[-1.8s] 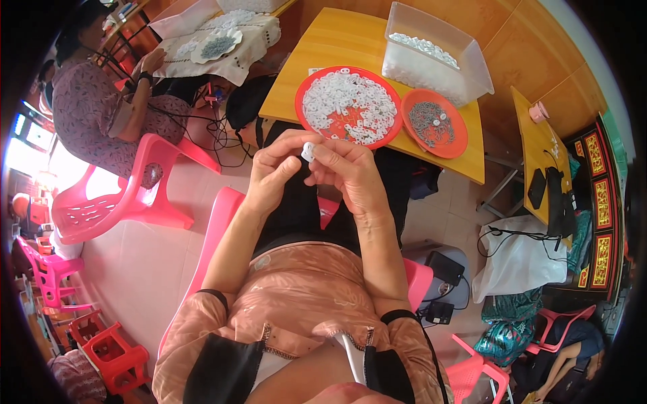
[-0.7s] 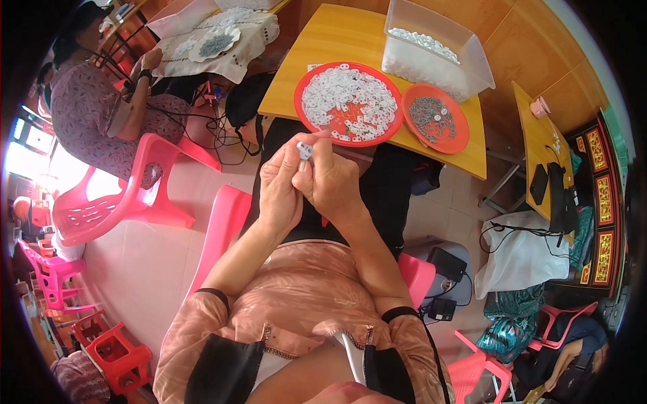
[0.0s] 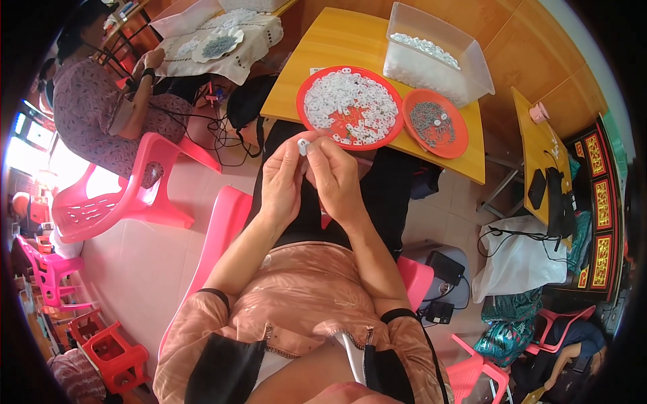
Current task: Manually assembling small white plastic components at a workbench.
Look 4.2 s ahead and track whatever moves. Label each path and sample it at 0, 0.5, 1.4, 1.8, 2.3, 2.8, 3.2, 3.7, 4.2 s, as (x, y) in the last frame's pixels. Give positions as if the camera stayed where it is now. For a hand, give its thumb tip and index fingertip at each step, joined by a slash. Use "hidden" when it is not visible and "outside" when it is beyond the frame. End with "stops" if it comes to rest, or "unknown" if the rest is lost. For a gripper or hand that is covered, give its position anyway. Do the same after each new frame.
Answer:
left hand: (291, 142)/(315, 133) (295, 144)/(312, 130) (376, 118)/(375, 131) (388, 62)/(384, 57) (348, 104)/(348, 102) (348, 106)/(346, 103) (351, 104)/(347, 100) (365, 122)/(366, 132) (361, 111)/(355, 108)
right hand: (315, 147)/(308, 156) (352, 130)/(320, 149) (348, 131)/(338, 144) (334, 136)/(335, 145) (310, 171)/(320, 171) (309, 172)/(319, 171) (313, 168)/(323, 168) (370, 129)/(372, 118) (399, 126)/(401, 118)

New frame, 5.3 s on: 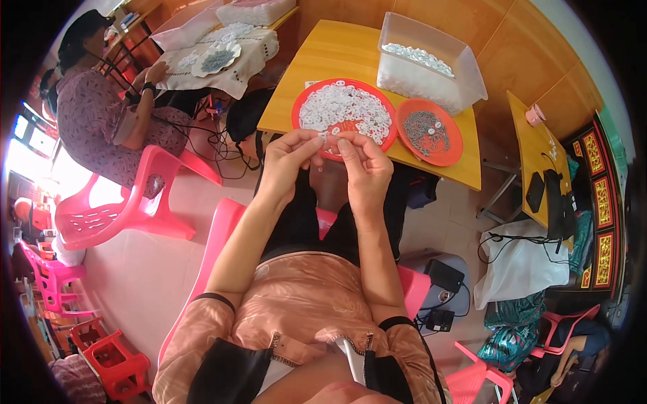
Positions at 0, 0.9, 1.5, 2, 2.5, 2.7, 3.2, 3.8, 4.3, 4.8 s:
small white plastic base piece: (321, 136) (319, 142) (318, 144) (317, 145) (317, 146) (310, 153) (302, 155) (310, 156) (316, 139) (310, 151)
tiny metal insert: (337, 139) (325, 145) (321, 145) (321, 146) (321, 147) (313, 153) (303, 155) (309, 156) hidden hidden
right hand: (347, 142)/(344, 135) (336, 148)/(332, 142) (332, 150)/(330, 143) (333, 150)/(331, 144) (329, 152)/(328, 147) (321, 155)/(320, 150) (357, 127)/(361, 129) (342, 133)/(342, 134) (339, 134)/(343, 135) (344, 142)/(340, 138)

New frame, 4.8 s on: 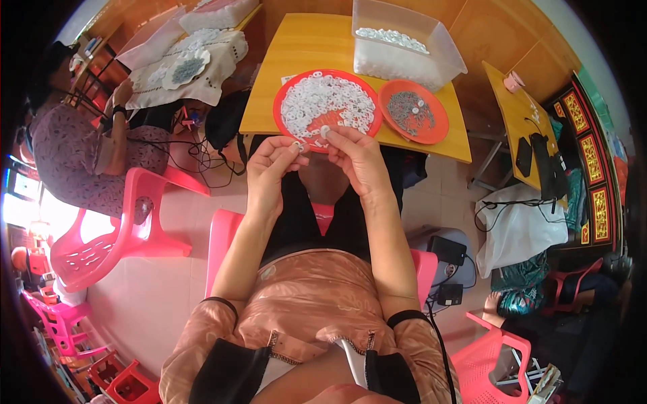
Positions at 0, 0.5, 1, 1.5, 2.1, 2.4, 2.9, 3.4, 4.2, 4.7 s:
small white plastic base piece: (299, 147) (310, 153) (311, 154) (312, 154) (314, 158) (314, 157) (310, 168) (306, 163) (308, 161) (309, 167)
small white plastic cover piece: (325, 131) (321, 146) (320, 146) (321, 145) (320, 150) (319, 152) (313, 164) (308, 160) (309, 158) (309, 164)
left hand: (295, 146)/(297, 142) (308, 152)/(308, 148) (306, 152)/(307, 149) (310, 155)/(308, 151) (314, 162)/(309, 150) (311, 162)/(301, 144) (315, 176)/(327, 155) (306, 168)/(321, 153) (297, 158)/(321, 146) (299, 161)/(324, 152)
right hand: (333, 133)/(327, 130) (331, 149)/(326, 142) (329, 150)/(327, 142) (329, 150)/(328, 141) (331, 157)/(330, 141) (329, 156)/(335, 136) (326, 166)/(346, 152) (321, 162)/(317, 169) (308, 172)/(319, 161) (305, 176)/(318, 169)

